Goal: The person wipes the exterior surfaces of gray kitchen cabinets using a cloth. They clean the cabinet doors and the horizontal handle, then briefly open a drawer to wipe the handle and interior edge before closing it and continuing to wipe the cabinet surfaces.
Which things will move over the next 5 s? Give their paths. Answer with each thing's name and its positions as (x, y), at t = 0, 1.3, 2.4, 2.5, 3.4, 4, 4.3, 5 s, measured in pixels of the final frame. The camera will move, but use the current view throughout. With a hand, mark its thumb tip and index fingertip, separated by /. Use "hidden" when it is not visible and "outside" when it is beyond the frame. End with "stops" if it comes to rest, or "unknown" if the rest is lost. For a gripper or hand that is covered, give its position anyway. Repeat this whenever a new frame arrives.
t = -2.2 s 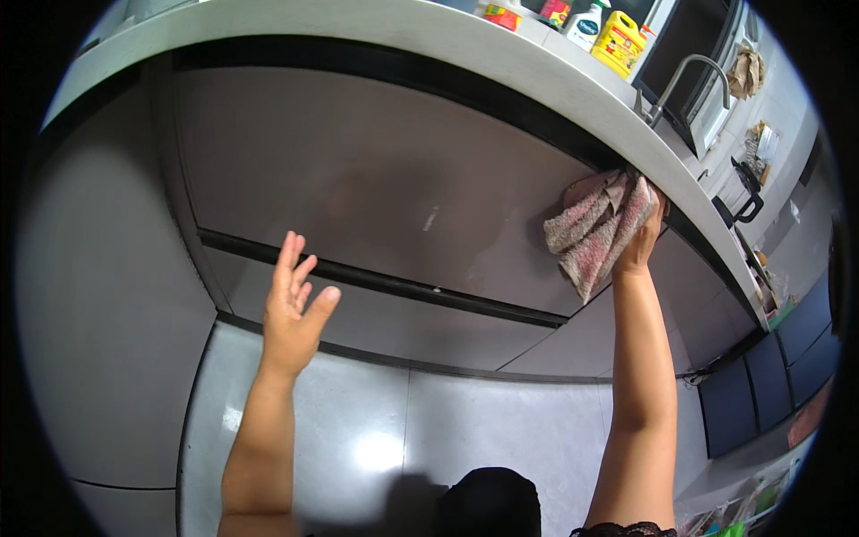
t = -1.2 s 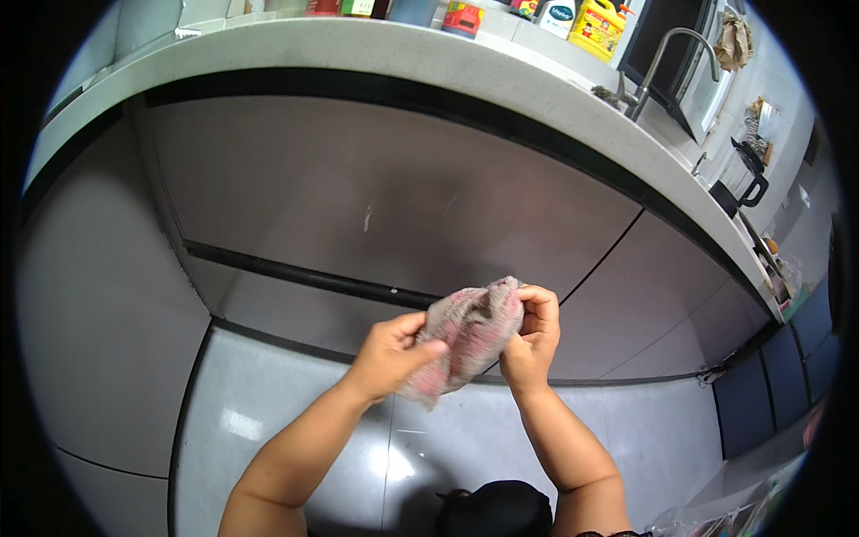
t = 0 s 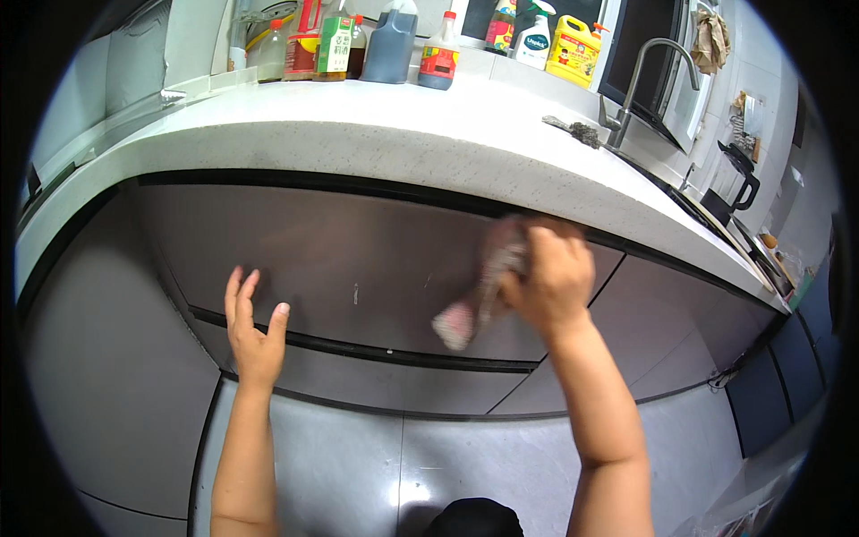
pink and gray cloth: (491, 275) (361, 270) (220, 287) (233, 292) (218, 274) (520, 313) (335, 240) (490, 308)
left hand: (280, 308)/(255, 274) (298, 342)/(267, 300) (225, 337)/(193, 312) (224, 338)/(192, 313) (254, 340)/(222, 312) (243, 343)/(211, 315) (239, 342)/(206, 315) (249, 339)/(215, 312)
right hand: (515, 264)/(523, 237) (410, 234)/(409, 204) (238, 281)/(210, 249) (254, 288)/(224, 254) (230, 258)/(217, 219) (522, 292)/(552, 257) (331, 244)/(336, 190) (488, 315)/(511, 259)

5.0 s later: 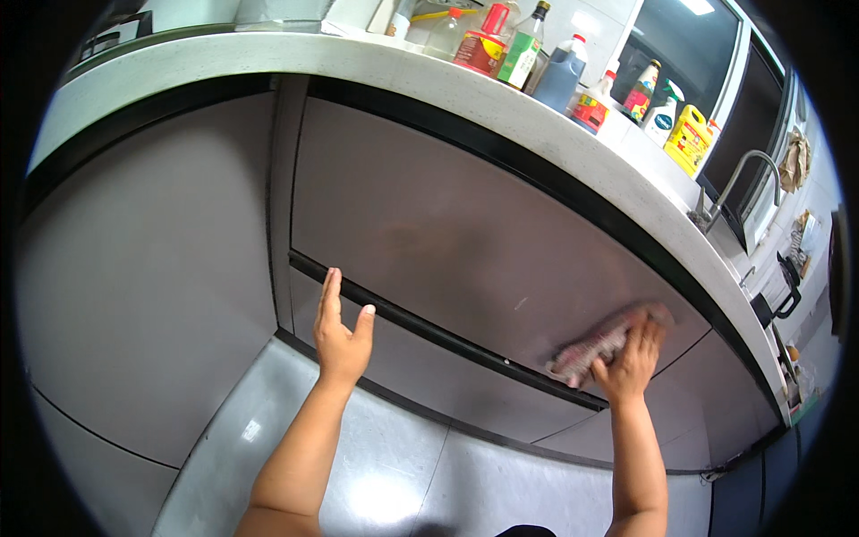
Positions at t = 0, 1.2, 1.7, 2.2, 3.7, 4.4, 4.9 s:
pink and gray cloth: (601, 345) (493, 318) (480, 337) (474, 345) (524, 303) (505, 308) (566, 308)
right hand: (593, 351)/(633, 309) (488, 343)/(503, 307) (479, 342)/(501, 310) (479, 347)/(501, 313) (528, 322)/(538, 295) (511, 329)/(504, 310) (580, 332)/(581, 312)

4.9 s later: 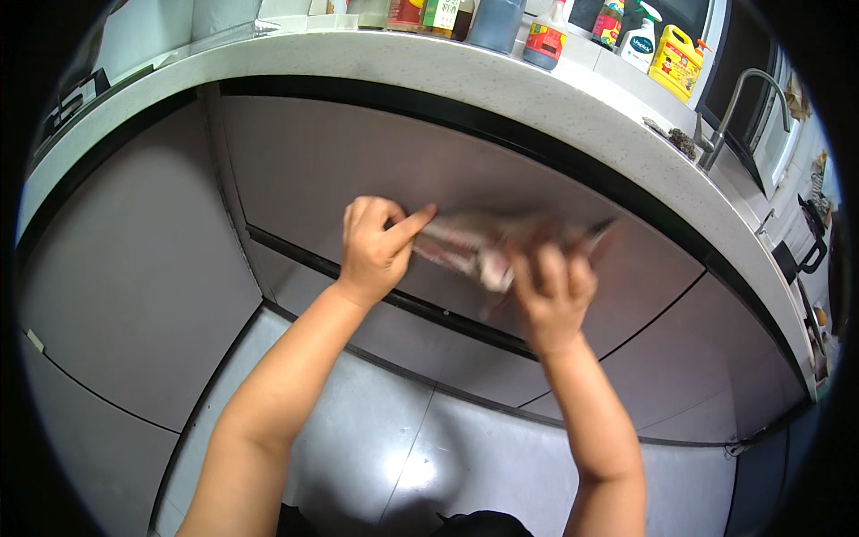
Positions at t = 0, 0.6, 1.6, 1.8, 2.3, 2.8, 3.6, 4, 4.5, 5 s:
pink and gray cloth: (494, 247) (486, 292) (490, 233) (454, 321) (467, 264) (518, 357) (450, 388) (413, 384) (386, 394) (400, 397)
left hand: (416, 238)/(434, 222) (395, 248)/(400, 249) (358, 260)/(329, 212) (358, 258)/(330, 208) (345, 249)/(329, 211) (330, 250)/(320, 217) (412, 352)/(415, 332) (343, 340)/(364, 350) (320, 327)/(363, 339) (339, 361)/(371, 352)
right hand: (522, 277)/(515, 252) (500, 313)/(494, 290) (473, 262)/(496, 229) (449, 334)/(451, 317) (444, 287)/(450, 270) (506, 365)/(510, 349) (474, 355)/(440, 354) (476, 372)/(437, 371) (454, 389)/(419, 386) (515, 405)/(442, 395)

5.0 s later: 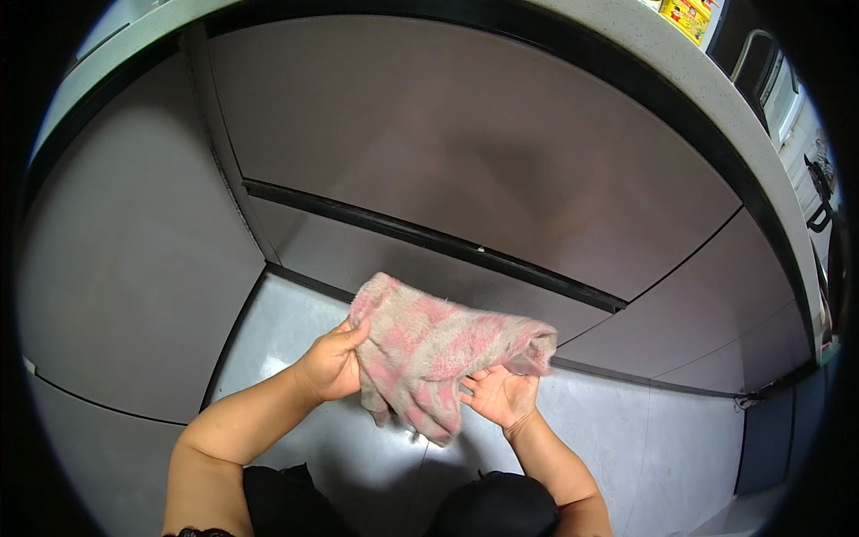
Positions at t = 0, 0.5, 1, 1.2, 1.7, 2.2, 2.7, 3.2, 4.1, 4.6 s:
pink and gray cloth: (436, 349) (417, 366) (419, 318) (396, 332) (408, 349) (403, 338) (423, 329) (658, 265) (587, 217) (567, 265)
left hand: (367, 315)/(400, 301) (343, 320)/(354, 309) (366, 334)/(339, 245) (358, 337)/(343, 253) (362, 351)/(359, 324) (359, 282)/(375, 303) (374, 306)/(373, 292) (373, 303)/(371, 258) (295, 273)/(295, 253) (344, 241)/(327, 200)
right hand: (554, 347)/(479, 342) (489, 374)/(492, 363) (500, 367)/(498, 329) (454, 356)/(448, 335) (460, 373)/(466, 340) (460, 308)/(438, 315) (447, 311)/(432, 307) (630, 272)/(645, 250) (536, 224)/(554, 195) (534, 290)/(532, 266)

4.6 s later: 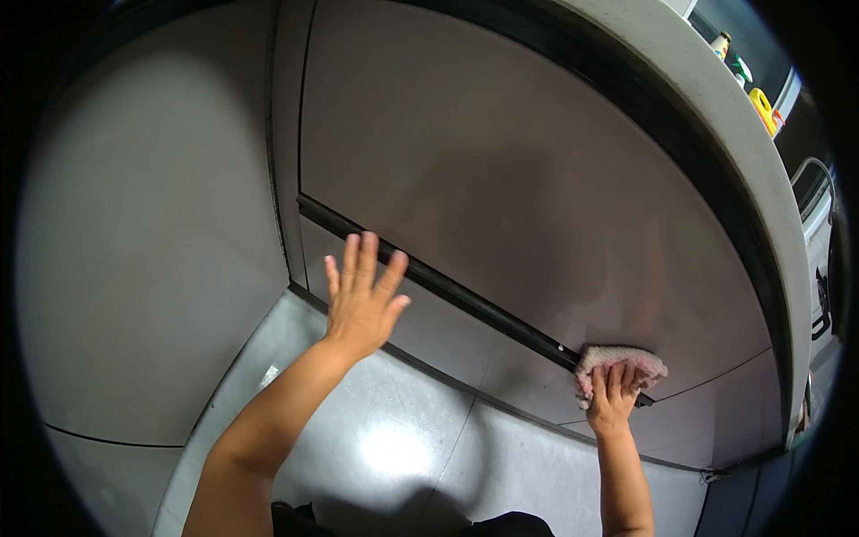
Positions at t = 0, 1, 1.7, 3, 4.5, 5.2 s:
pink and gray cloth: (620, 367) (597, 411) (659, 442) (616, 449) (549, 419) (263, 247)
gray lower drawer with black handle: (456, 336) (456, 342) (470, 366) (446, 407) (415, 390) (435, 363)
left hand: (407, 300)/(402, 252) (406, 272)/(422, 276) (394, 284)/(402, 296) (356, 337)/(361, 354) (297, 302)/(335, 309) (236, 293)/(282, 278)
right hand: (584, 383)/(589, 361) (593, 426)/(603, 410) (663, 452)/(668, 438) (599, 468)/(605, 450) (529, 434)/(532, 402) (240, 277)/(238, 257)

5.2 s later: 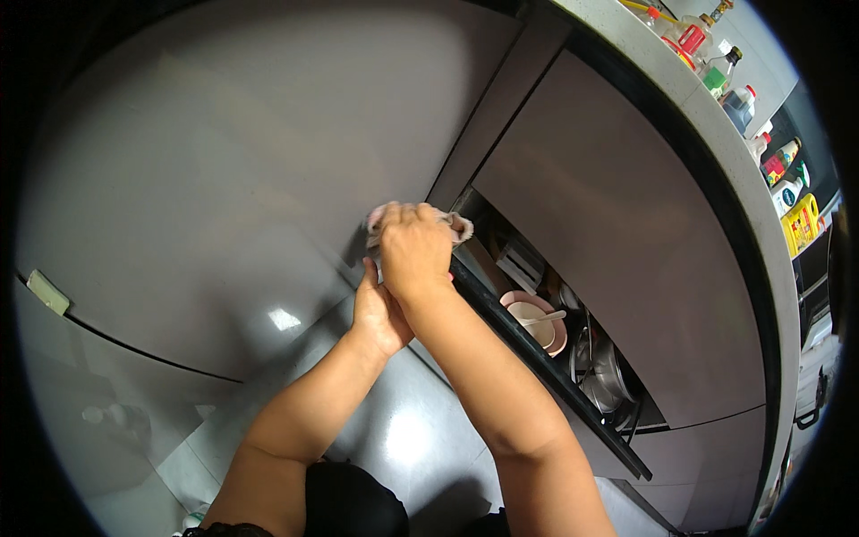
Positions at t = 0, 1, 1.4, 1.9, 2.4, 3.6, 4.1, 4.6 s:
pink and gray cloth: (419, 222) (533, 322) (441, 230) (445, 224) (560, 354) (543, 349) (555, 345) (552, 330)
gray lower drawer with black handle: (517, 360) (473, 339) (519, 357) (521, 356) (491, 357) (488, 356) (489, 355) (483, 348)
left hand: (374, 255)/(421, 254) (358, 248)/(425, 248) (355, 245)/(410, 236) (359, 244)/(410, 232) (375, 238)/(411, 236) (418, 234)/(416, 241) stops
right hand: (386, 242)/(389, 223) (506, 349)/(502, 318) (418, 255)/(414, 227) (413, 250)/(412, 223) (529, 376)/(530, 345) (530, 364)/(540, 337) (537, 362)/(537, 336) (527, 355)/(523, 336)

